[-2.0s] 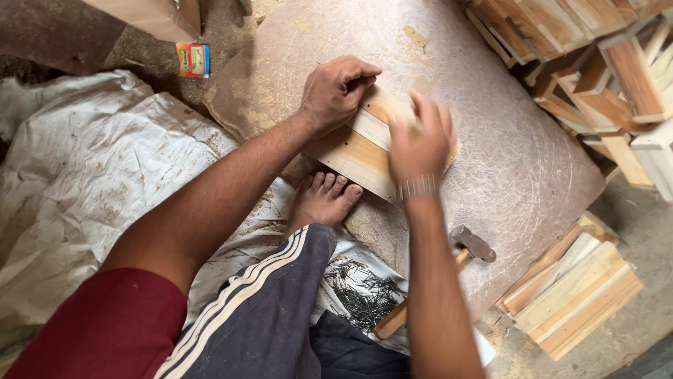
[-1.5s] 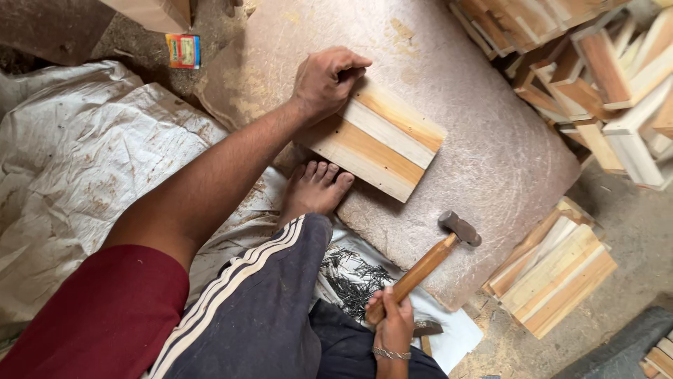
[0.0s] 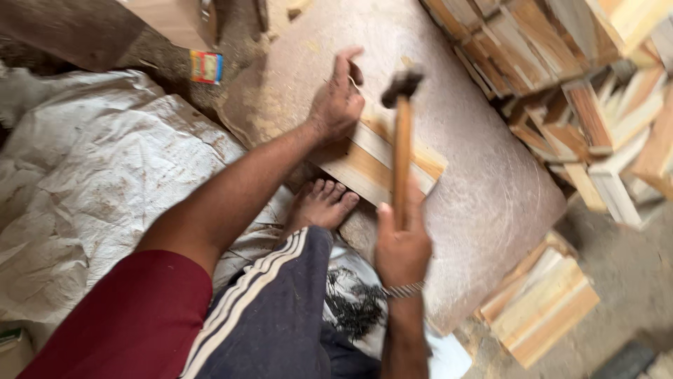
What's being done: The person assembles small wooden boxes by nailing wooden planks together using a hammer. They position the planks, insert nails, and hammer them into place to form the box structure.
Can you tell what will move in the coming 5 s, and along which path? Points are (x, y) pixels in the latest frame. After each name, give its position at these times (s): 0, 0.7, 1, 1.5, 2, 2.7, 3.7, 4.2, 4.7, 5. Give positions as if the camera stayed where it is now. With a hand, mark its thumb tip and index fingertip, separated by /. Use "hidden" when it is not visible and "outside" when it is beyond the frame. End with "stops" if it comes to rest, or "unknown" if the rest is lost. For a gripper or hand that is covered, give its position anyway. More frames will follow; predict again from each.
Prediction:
ball-peen hammer with wooden handle: (402, 137) (547, 126) (396, 142) (424, 156) (416, 289) (386, 259) (401, 281) (414, 283) stops
left hand: (350, 98)/(356, 48) (350, 99)/(356, 67) (352, 98)/(357, 69) (353, 96)/(355, 69) (351, 246)/(358, 186) (358, 270)/(352, 269) (349, 284)/(349, 284) (414, 164)/(416, 164) (420, 153)/(423, 148) (421, 154)/(425, 150)
right hand: (387, 207)/(423, 179) (434, 199)/(456, 190) (384, 193)/(397, 192) (388, 209)/(401, 208) (374, 312)/(371, 314) (344, 270)/(345, 274) (358, 294)/(354, 297) (388, 309)/(406, 312) (417, 165)/(423, 155) (412, 188)/(426, 179)

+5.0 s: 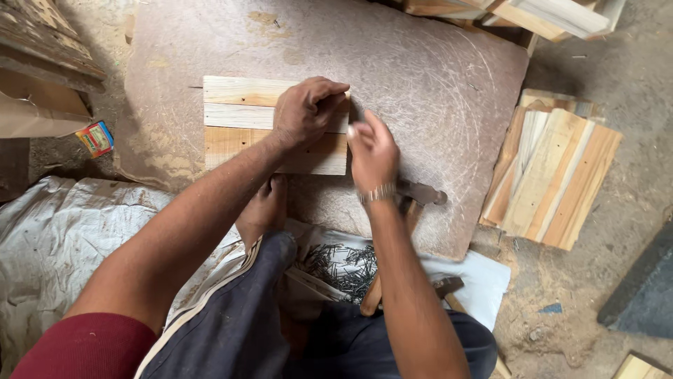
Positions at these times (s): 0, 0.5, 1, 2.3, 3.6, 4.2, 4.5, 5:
ball-peen hammer with wooden handle: (410, 219) (402, 229) (402, 171) (370, 135) (400, 230) (399, 239) stops
left hand: (341, 97)/(344, 90) (345, 96)/(347, 91) (355, 104)/(357, 66) (332, 92)/(332, 43) (343, 263)/(354, 257) (340, 257)/(343, 255) (350, 232)/(355, 227) (346, 114)/(349, 108)
right hand: (352, 135)/(367, 117) (379, 271)/(387, 260) (390, 231)/(425, 205) (387, 184)/(405, 151) (373, 256)/(393, 243) (389, 260)/(409, 254) (446, 283)/(452, 261) (655, 354)/(658, 301)

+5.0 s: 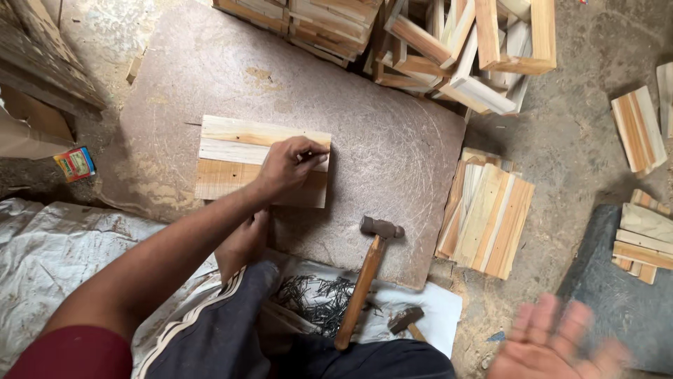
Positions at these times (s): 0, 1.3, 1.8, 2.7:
ball-peen hammer with wooden handle: (368, 268) (367, 265) (366, 224) (368, 172)
left hand: (323, 157)/(325, 153) (324, 158)/(323, 156) (326, 165)/(328, 129) (310, 155)/(313, 118)
right hand: (572, 357)/(571, 315) (347, 287)/(365, 281) (350, 261)/(370, 241) (359, 216)/(386, 194)

